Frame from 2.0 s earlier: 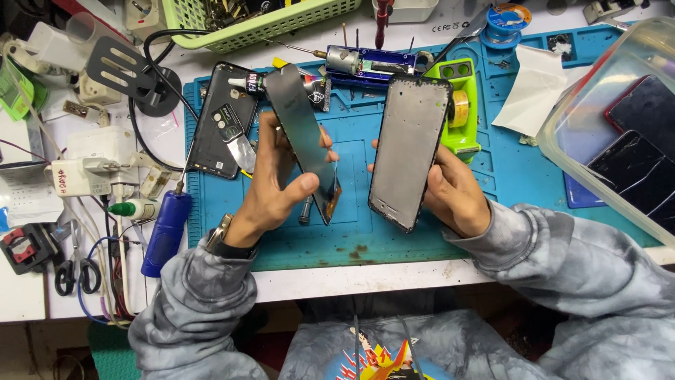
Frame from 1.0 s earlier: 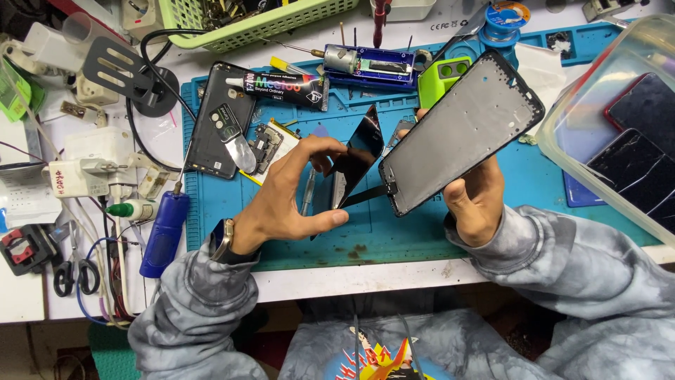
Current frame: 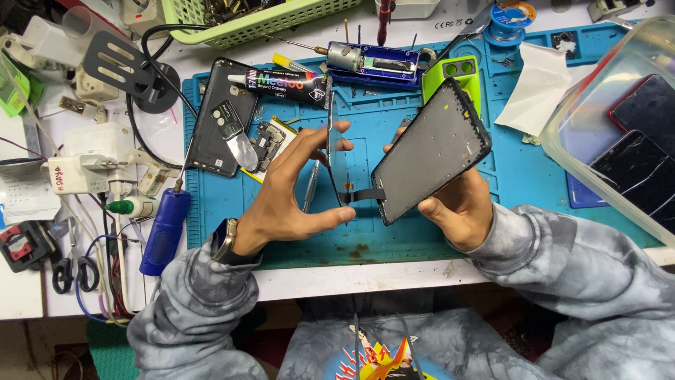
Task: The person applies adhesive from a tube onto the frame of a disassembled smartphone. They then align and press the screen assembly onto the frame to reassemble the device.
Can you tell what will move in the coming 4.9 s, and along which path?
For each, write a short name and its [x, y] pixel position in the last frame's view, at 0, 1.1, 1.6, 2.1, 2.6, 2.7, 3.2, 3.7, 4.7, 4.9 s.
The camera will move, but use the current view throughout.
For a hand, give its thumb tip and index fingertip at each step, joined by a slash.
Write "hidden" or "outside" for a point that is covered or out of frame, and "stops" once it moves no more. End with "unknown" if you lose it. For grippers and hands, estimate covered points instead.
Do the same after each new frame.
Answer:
black phone screen assembly: [336, 153] [345, 174] [357, 182] [348, 186] [353, 183] [356, 182] [369, 178] [375, 185] [386, 185] [388, 185]
phone frame with grey metal plate: [431, 151] [413, 171] [411, 173] [409, 176] [405, 177] [405, 176] [406, 177] stops
left hand: [353, 211]/[342, 126] [366, 230]/[354, 137] [369, 234]/[360, 146] [368, 235]/[354, 149] [373, 236]/[360, 144] [373, 236]/[360, 143] [382, 233]/[362, 143] [383, 237]/[364, 149] [384, 240]/[371, 148] [386, 241]/[374, 149]
right hand: [411, 201]/[413, 153] [396, 216]/[397, 179] [393, 214]/[393, 190] [393, 219]/[391, 174] [392, 221]/[390, 178] [392, 222]/[390, 181] [392, 223]/[393, 175] [393, 226]/[399, 167] [380, 234]/[386, 156] [383, 235]/[387, 156]

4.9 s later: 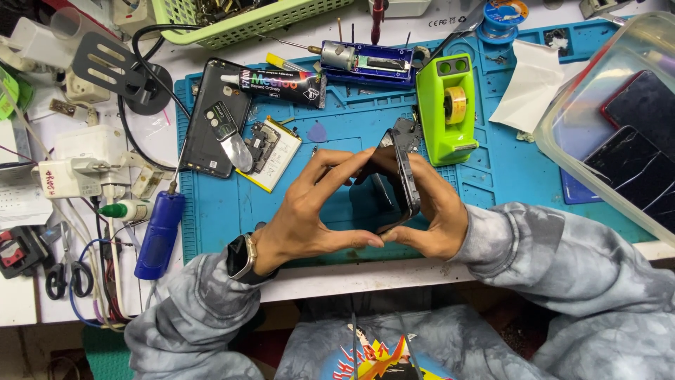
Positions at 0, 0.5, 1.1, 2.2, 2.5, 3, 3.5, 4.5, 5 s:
black phone screen assembly: [384, 185] [386, 184] [424, 151] [415, 149] [416, 148] [372, 210] [370, 213] [371, 222] [374, 222]
phone frame with grey metal plate: [405, 179] [405, 179] [438, 167] hidden hidden hidden hidden hidden hidden
left hand: [382, 240]/[369, 149] [381, 240]/[368, 148] [381, 240]/[375, 194] [365, 226]/[381, 225] [378, 228]/[374, 213] [353, 194]/[351, 163] [344, 185]/[348, 175] [353, 190]/[354, 182] [358, 193]/[358, 174]
right hand: [379, 235]/[382, 155] [374, 236]/[380, 155] [438, 171]/[406, 117] [432, 167]/[401, 120] [421, 157]/[411, 126] [380, 219]/[373, 204] [379, 220]/[365, 202] [388, 197]/[379, 173] [392, 197]/[383, 174]

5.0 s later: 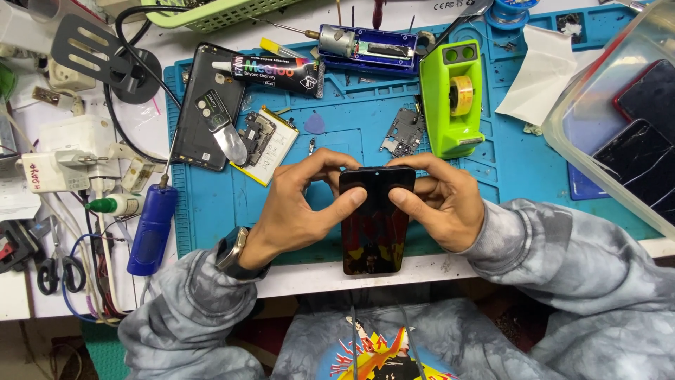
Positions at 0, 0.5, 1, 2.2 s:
black phone screen assembly: [376, 220] [375, 218] [374, 217] [362, 168]
left hand: [360, 189]/[360, 169] [359, 191]/[360, 191] [359, 188]/[365, 191] [339, 167]/[331, 174]
right hand: [395, 193]/[385, 168] [395, 189]/[386, 164] [394, 189]/[385, 164] [371, 206]/[369, 174]

